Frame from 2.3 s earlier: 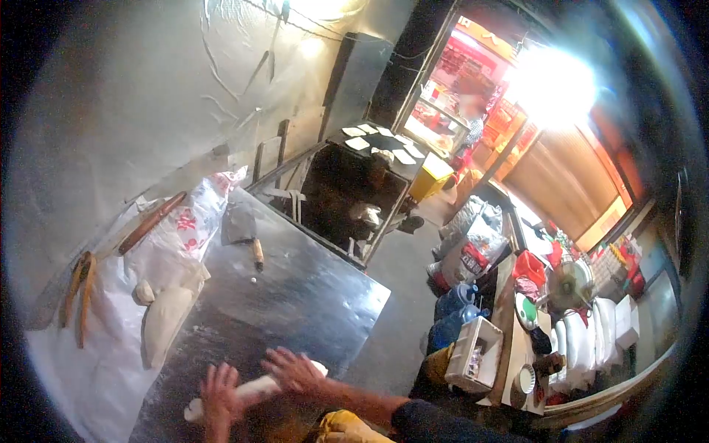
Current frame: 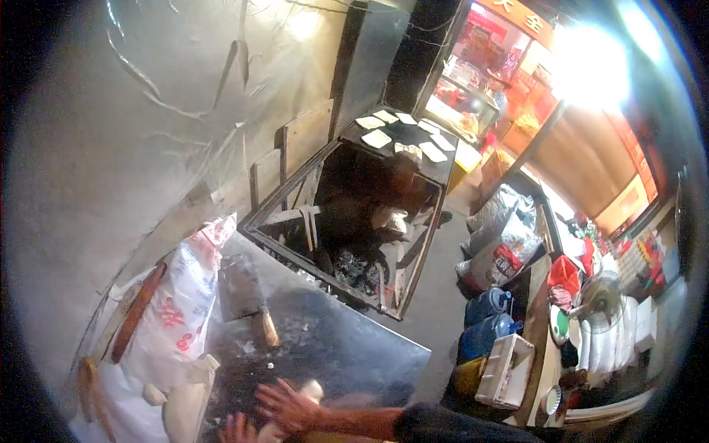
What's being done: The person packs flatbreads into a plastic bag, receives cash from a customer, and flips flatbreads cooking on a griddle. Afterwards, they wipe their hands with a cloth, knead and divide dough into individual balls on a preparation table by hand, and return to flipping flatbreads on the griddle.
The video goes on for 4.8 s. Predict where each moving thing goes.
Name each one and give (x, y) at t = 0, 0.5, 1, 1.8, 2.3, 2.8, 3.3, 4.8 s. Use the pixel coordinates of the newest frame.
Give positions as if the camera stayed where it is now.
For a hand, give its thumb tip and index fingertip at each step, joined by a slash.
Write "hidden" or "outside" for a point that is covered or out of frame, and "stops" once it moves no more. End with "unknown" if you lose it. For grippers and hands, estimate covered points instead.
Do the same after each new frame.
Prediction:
long dough log: (284, 421) outside outside outside outside outside outside outside

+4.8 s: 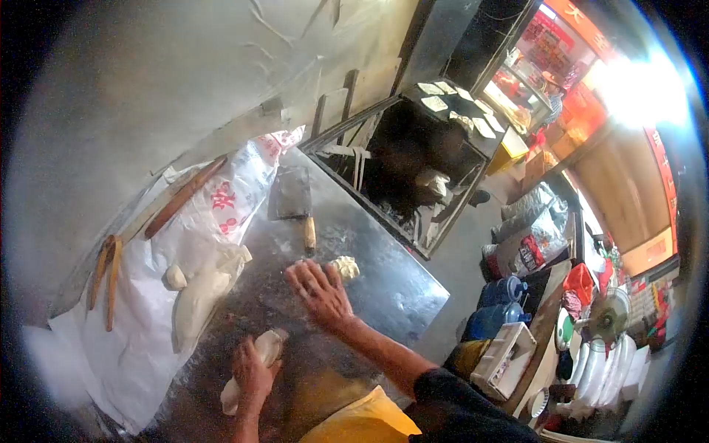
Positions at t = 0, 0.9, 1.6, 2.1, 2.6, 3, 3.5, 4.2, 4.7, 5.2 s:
long dough log: (255, 363) (245, 390) (238, 370) (241, 392) (239, 341) (247, 346) (245, 395) (248, 356) (254, 384) (246, 367)
ridged dough ball: hidden hidden hidden hidden hidden hidden (283, 353) (237, 301) stops
left hand: (275, 360)/(254, 340) (275, 372)/(269, 359) (261, 364)/(250, 349) (270, 377)/(267, 364) (250, 353)/(226, 335) (253, 362)/(238, 343) (262, 374)/(256, 358) (256, 367)/(240, 348) (272, 368)/(269, 359) (255, 376)/(234, 354)
right hand: (303, 307)/(295, 284) (278, 363)/(280, 360) (249, 346)/(248, 325) (274, 364)/(280, 359) (230, 294)/(214, 272) (240, 339)/(240, 320) (269, 361)/(278, 360) (251, 354)/(242, 329) (279, 353)/(283, 352) (253, 347)/(231, 328)

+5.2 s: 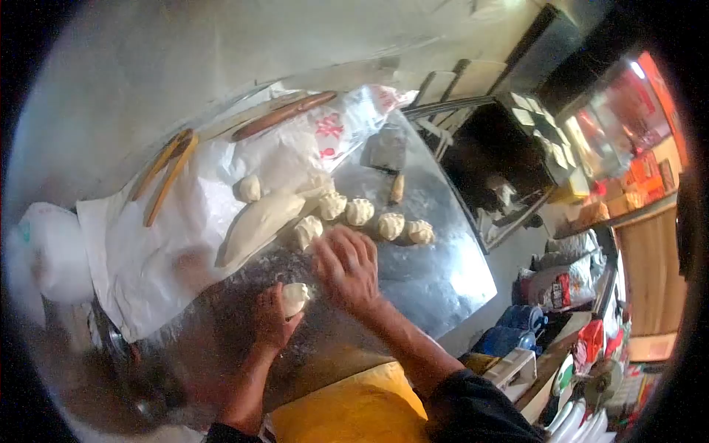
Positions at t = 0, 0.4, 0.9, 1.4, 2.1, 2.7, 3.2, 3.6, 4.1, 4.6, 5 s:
long dough log: (292, 299) (323, 276) (318, 289) (313, 302) (224, 214) (230, 211) (312, 324) (324, 344) (297, 316) (291, 311) (286, 307)
small smooth dough lump: (247, 188) (247, 188) (247, 188) (247, 188) (247, 188) (253, 203) (346, 303) (357, 349) hidden hidden hidden
ridged dough ball: hidden hidden hidden (328, 367) (363, 251) stops
left hand: (299, 311)/(286, 282) (319, 301)/(320, 271) (336, 320)/(337, 301) (323, 313)/(321, 308) (249, 206)/(242, 205) (251, 212)/(244, 194) (312, 319)/(334, 289) (338, 352)/(356, 330) (308, 328)/(299, 324) (307, 319)/(287, 295) (308, 310)/(290, 281)
right hand: (328, 275)/(318, 247) (325, 268)/(328, 267) (346, 296)/(349, 295) (318, 382)/(308, 370) (374, 319)/(372, 298) (356, 308)/(355, 293) (356, 318)/(356, 300) (370, 347)/(372, 335) (365, 366)/(376, 341) (398, 324)/(417, 306) (402, 324)/(421, 305)

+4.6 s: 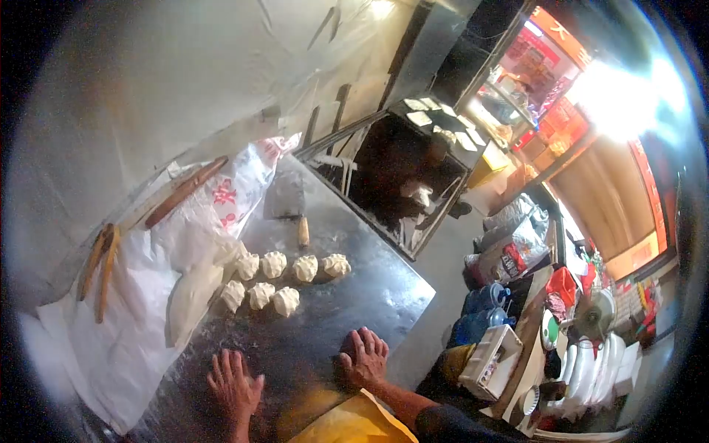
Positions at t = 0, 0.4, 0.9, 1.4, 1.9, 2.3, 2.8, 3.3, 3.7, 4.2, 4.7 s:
long dough log: (245, 371) (240, 369) (286, 348) hidden hidden hidden hidden (180, 271) (180, 271) (180, 271) hidden
ridged dough ball: hidden hidden hidden hidden hidden (277, 411) (307, 310) (318, 307) (326, 304) stops
left hand: (259, 375)/(233, 358) (257, 366)/(231, 344) (291, 372)/(283, 355) (312, 372)/(299, 349) (313, 380)/(314, 354) (285, 348)/(272, 336) (186, 320)/(183, 316) (250, 376)/(242, 364) (277, 418)/(270, 406) (390, 407)/(383, 400) (482, 344)/(477, 342)
right hand: (344, 355)/(356, 333) (348, 353)/(359, 330) (297, 360)/(299, 339) (323, 373)/(330, 354) (324, 349)/(323, 344) (283, 414)/(270, 401) (322, 339)/(322, 310) (307, 316)/(304, 299) (337, 330)/(338, 310) (412, 379)/(412, 372) (483, 363)/(480, 366)

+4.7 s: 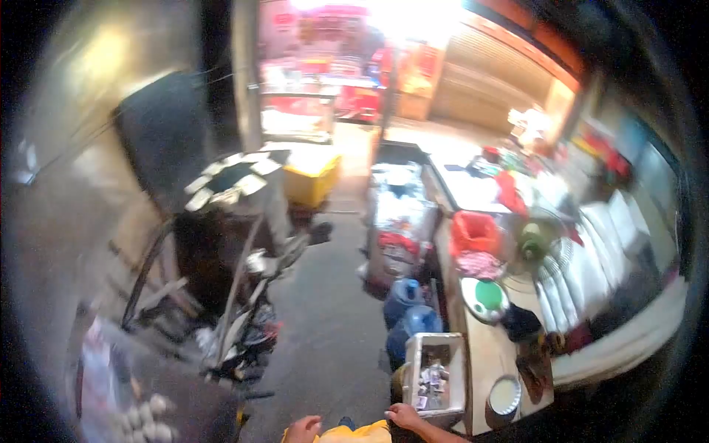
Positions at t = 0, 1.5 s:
left hand: (321, 426)/(320, 421) (214, 205)/(214, 205)
right hand: (385, 413)/(391, 411) (329, 200)/(330, 203)

